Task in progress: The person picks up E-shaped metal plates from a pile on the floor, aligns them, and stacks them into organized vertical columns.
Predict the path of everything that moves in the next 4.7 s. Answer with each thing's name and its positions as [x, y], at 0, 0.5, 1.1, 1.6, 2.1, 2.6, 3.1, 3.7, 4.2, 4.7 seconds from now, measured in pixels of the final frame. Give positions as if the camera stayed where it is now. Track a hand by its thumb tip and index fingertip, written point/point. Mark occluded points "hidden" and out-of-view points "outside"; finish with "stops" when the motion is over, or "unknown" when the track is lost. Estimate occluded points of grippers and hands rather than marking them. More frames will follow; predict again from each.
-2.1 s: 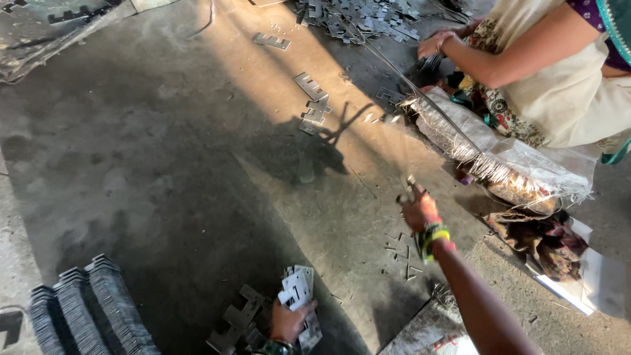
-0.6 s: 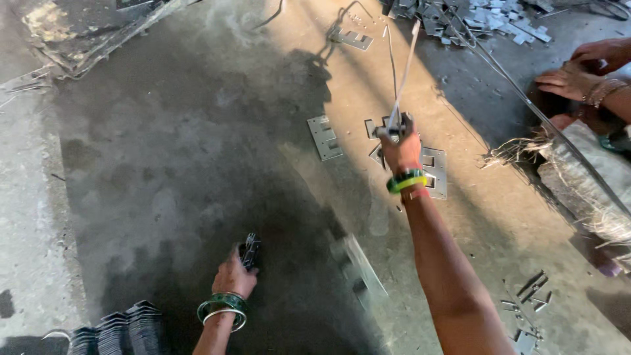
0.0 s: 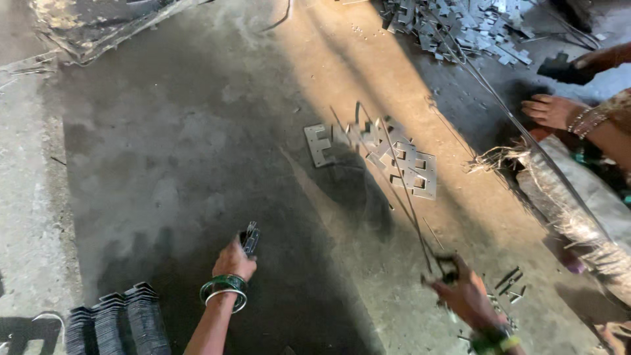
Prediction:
bunch of E-shaped metal plates: [249, 240] [248, 291] outside outside outside outside outside outside outside outside
pair of bent metal rods: [402, 197] [422, 172] [397, 233] [385, 274] [495, 266] [455, 345] [468, 297] [467, 287] stops
E-shaped metal plate: [318, 145] [318, 145] [318, 145] [298, 218] [322, 333] stops
E-shaped metal plate: hidden hidden [427, 179] [427, 179] [427, 179] [331, 236] [285, 280] stops
E-shaped metal plate: hidden hidden [398, 280] [400, 281] [400, 281] [400, 281] [400, 281] [400, 281] [399, 264] outside
E-shaped metal plate: [360, 302] [367, 340] [367, 340] [367, 340] [367, 340] [367, 340] [367, 340] [367, 340] [367, 340] outside
E-shaped metal plate: hidden hidden [315, 280] [356, 329] stops
left hand: [253, 257]/[239, 234] [264, 283]/[252, 274] outside/[274, 347] outside outside outside/[292, 350] outside outside outside outside/[319, 346]
right hand: [430, 271]/[435, 250] [430, 233]/[445, 220] [424, 299]/[437, 274] [441, 334]/[440, 302] [510, 332]/[526, 310] outside outside outside [402, 279]/[414, 244] outside/[377, 334]

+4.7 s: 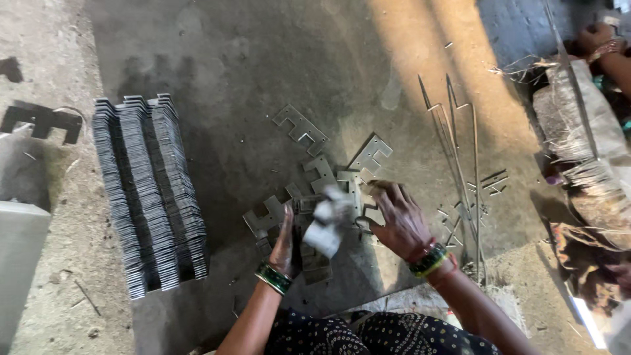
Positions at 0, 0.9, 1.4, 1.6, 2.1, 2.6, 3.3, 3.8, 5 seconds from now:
bunch of E-shaped metal plates: [311, 247] [305, 237] [303, 245] [304, 234] [299, 238] [288, 240] [280, 240] [272, 246] [284, 261]
E-shaped metal plate: [320, 175] [320, 175] [320, 175] [320, 175] [320, 175] [327, 182] [277, 238] [269, 244] hidden
E-shaped metal plate: [301, 129] [301, 129] [301, 129] [301, 129] [301, 129] [301, 129] [299, 130] [293, 150] [284, 263]
E-shaped metal plate: [370, 156] [370, 156] [370, 156] [361, 165] [358, 189] [281, 236] hidden hidden hidden
E-shaped metal plate: [372, 209] [307, 233] hidden hidden hidden hidden hidden hidden hidden
E-shaped metal plate: [349, 192] [346, 196] [319, 223] [305, 232] hidden hidden hidden hidden hidden
left hand: [286, 209]/[311, 207] [271, 213]/[303, 210] [267, 215]/[298, 209] [268, 213]/[291, 208] [270, 224]/[297, 218] [268, 228]/[282, 221] [253, 223]/[276, 219] [257, 240]/[267, 226] [283, 256]/[273, 243]
right hand: [370, 213]/[372, 189] [342, 203]/[362, 181] [349, 206]/[346, 190] [378, 168]/[351, 153] [374, 191]/[371, 179] [325, 188]/[342, 159] [319, 165]/[316, 145] [319, 164]/[304, 157] [366, 222]/[375, 197]

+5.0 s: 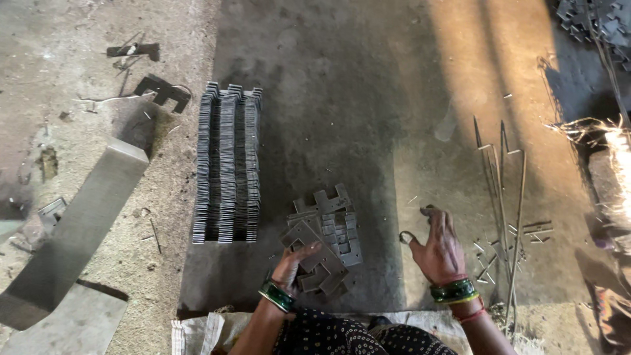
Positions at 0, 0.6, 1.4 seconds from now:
bunch of E-shaped metal plates: [314, 257] [283, 257] [284, 232]
E-shaped metal plate: [315, 256] [285, 257] hidden
small pile of E-shaped metal plates: [333, 227] [328, 236] [321, 252]
left hand: [315, 251]/[306, 240] [278, 255]/[276, 243] [295, 238]/[290, 213]
right hand: [401, 235]/[414, 214] [333, 250]/[318, 192] [339, 254]/[327, 225]

